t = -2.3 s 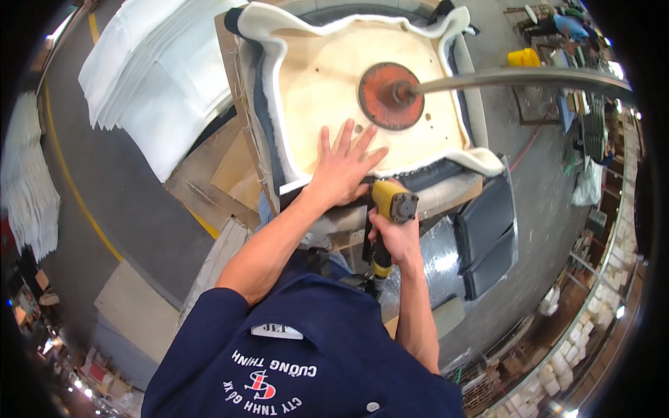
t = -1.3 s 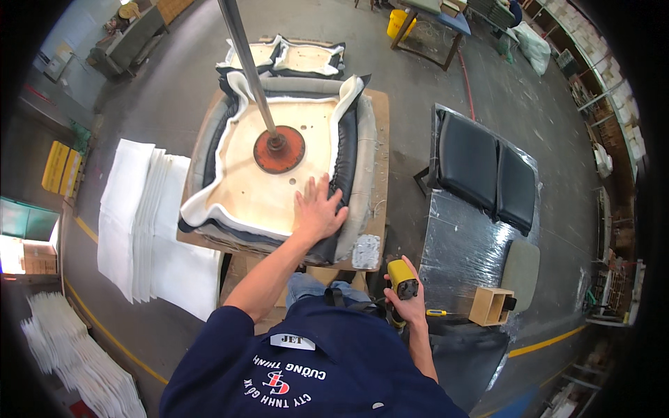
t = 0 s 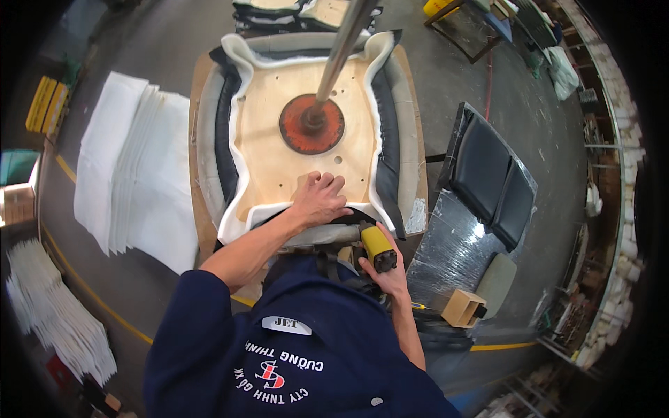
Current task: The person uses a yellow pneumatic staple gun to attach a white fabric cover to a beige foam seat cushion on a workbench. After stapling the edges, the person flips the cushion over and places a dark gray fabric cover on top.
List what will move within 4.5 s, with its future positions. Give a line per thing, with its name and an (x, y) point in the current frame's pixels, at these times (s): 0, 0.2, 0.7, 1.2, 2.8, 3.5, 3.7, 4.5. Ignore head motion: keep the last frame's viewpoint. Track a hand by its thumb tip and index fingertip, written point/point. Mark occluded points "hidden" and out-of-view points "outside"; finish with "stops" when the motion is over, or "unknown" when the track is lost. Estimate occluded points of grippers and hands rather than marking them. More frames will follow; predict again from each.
yellow pneumatic staple gun: (378, 251) (377, 238) (384, 219) (387, 205) (368, 221) (358, 211) (364, 209) (397, 205)
left hand: (347, 215)/(335, 204) (350, 212)/(336, 201) (359, 203)/(347, 189) (362, 192)/(354, 183) (336, 216)/(324, 208) (337, 209)/(327, 201) (328, 204)/(314, 198) (354, 227)/(375, 203)
right hand: (361, 260)/(377, 223) (359, 252)/(372, 213) (368, 231)/(376, 198) (372, 219)/(376, 187) (354, 235)/(358, 197) (346, 224)/(346, 197) (349, 222)/(354, 192) (379, 209)/(379, 205)

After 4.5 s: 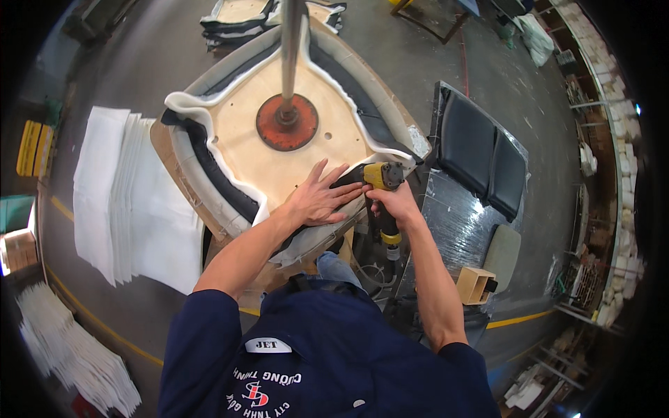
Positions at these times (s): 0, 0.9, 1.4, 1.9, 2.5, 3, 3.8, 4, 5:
yellow pneumatic staple gun: (385, 185) (368, 179) (365, 178) (361, 183) (356, 183) (355, 184) (351, 193) (348, 193) (392, 263)
left hand: (347, 215)/(363, 188) (352, 212)/(358, 189) (354, 210)/(355, 189) (336, 221)/(344, 193) (338, 219)/(343, 191) (337, 219)/(341, 194) (335, 230)/(336, 201) (336, 230)/(336, 201) (248, 225)/(262, 210)
right hand: (368, 192)/(367, 188) (354, 191)/(354, 186) (354, 190)/(353, 185) (349, 196)/(347, 190) (345, 199)/(342, 184) (345, 201)/(343, 178) (341, 208)/(340, 175) (339, 211)/(338, 176) (384, 272)/(399, 248)

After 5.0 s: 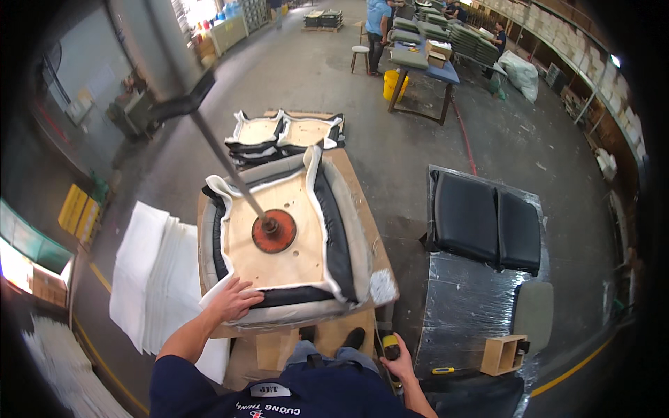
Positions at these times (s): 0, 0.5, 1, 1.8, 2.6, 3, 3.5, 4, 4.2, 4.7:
yellow pneumatic staple gun: (391, 348) (422, 348) (432, 343) (440, 340) stops
black seat cushion with plywood base and white lining: (274, 238) (259, 235) (260, 237) (277, 233) (277, 236) (276, 235) (276, 235) (269, 233) (284, 233) (265, 231)
gray swiveling seat mould on a board: (291, 246) (279, 250) (273, 252) (280, 247) stops
left hand: (248, 308)/(260, 298) (252, 309)/(247, 297) (256, 298)/(233, 285) (241, 278)/(234, 260) (241, 276)/(233, 260) (240, 277)/(233, 260) (238, 277)/(231, 263) (196, 272)/(191, 261) (181, 282)/(181, 274) (192, 278)/(200, 268)
right hand: (383, 356)/(394, 332) (419, 347)/(436, 351) (427, 343)/(445, 348) (356, 270)/(370, 255) (362, 273)/(374, 262) (362, 274)/(374, 262) (360, 272)/(371, 260) (375, 270)/(380, 259) (375, 277)/(376, 266) (367, 280)/(361, 272)

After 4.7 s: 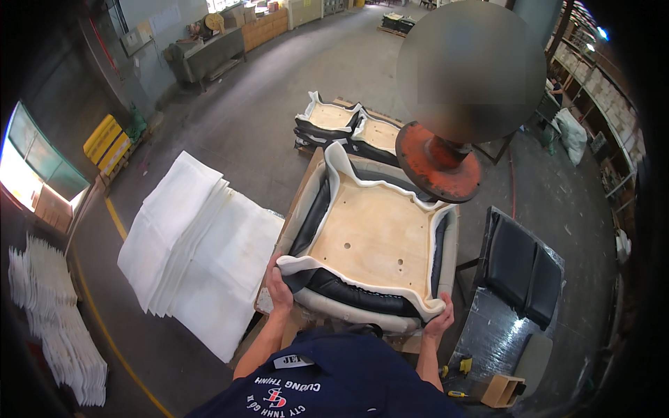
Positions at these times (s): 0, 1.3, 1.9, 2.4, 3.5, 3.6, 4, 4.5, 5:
black seat cushion with plywood base and white lining: (374, 238) (370, 269) (365, 266) (367, 265) (406, 299) (403, 299) (403, 299) (398, 301) (398, 303)
left hand: (273, 269)/(281, 258) (265, 278)/(272, 288) (303, 245)/(290, 234) (301, 228)/(289, 235) (353, 244)/(345, 248) (353, 246)/(345, 251) (360, 239)/(351, 244) (358, 240)/(349, 245) (352, 247)/(338, 251)
right hand: (451, 305)/(443, 295) (470, 314)/(461, 320) (435, 305)/(439, 296) (427, 297)/(442, 283) (464, 324)/(461, 325) (463, 327)/(459, 328) (469, 315)/(466, 315) (465, 315)/(467, 316) (458, 331)/(458, 332)

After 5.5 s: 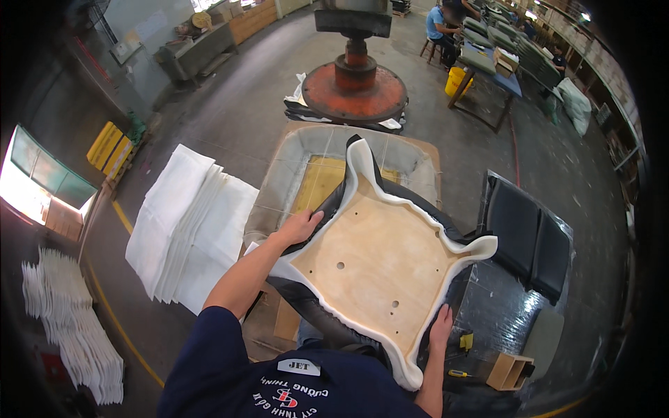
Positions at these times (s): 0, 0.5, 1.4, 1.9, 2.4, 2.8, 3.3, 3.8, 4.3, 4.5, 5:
black seat cushion with plywood base and white lining: (376, 268) (377, 270) (377, 272) (378, 270) (379, 268) (388, 267) (390, 266) (388, 263) (393, 255) (398, 257) (465, 274)
left hand: (320, 213)/(311, 219) (314, 228)/(305, 228) (300, 244)/(296, 232) (324, 204)/(318, 203) (330, 200)/(328, 210) (326, 197)/(322, 206) (331, 188)/(326, 193) (327, 180)/(326, 191) (322, 205)/(330, 220) (325, 206)/(327, 221) (376, 205)/(366, 208)
right hand: (446, 305)/(444, 305) (441, 315)/(439, 315) (430, 326)/(420, 324) (456, 287)/(445, 290) (454, 284)/(450, 287) (445, 285)/(444, 288) (444, 286)/(439, 285) (445, 282)/(440, 282) (428, 324)/(422, 329) (425, 327)/(421, 328) (454, 330)/(451, 325)

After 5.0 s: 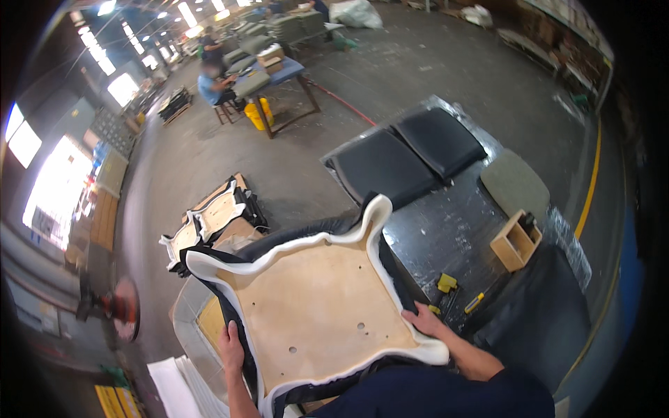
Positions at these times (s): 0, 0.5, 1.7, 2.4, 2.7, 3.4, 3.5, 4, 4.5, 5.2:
black seat cushion with plywood base and white lining: (311, 310) (390, 252) (449, 90) (440, 135) stops
gray swiveling seat mould on a board: (207, 319) (207, 319) (207, 319) (207, 319) (234, 327) (238, 321) (238, 320) (241, 314) (241, 309) (235, 307)
dark gray fabric cover: (538, 319) (538, 319) (538, 319) (538, 319) (538, 319) (538, 319) (538, 319) (538, 319) (538, 319) (531, 332)
left hand: (230, 322)/(236, 323) (299, 248)/(289, 260) (251, 253)/(246, 258) (307, 380)/(299, 389) (294, 359)/(289, 365) (310, 320)/(303, 307) (302, 322)/(297, 310) (299, 331)/(286, 316) (299, 328)/(286, 310) (289, 323)/(276, 308)
right hand: (400, 313)/(401, 307) (447, 286)/(444, 284) (468, 129)/(466, 132) (450, 161)/(450, 171) (457, 186)/(463, 186) (451, 296)/(448, 297) (448, 296)/(446, 294) (441, 386)/(440, 382) (476, 345)/(490, 336) (492, 338)/(494, 336)

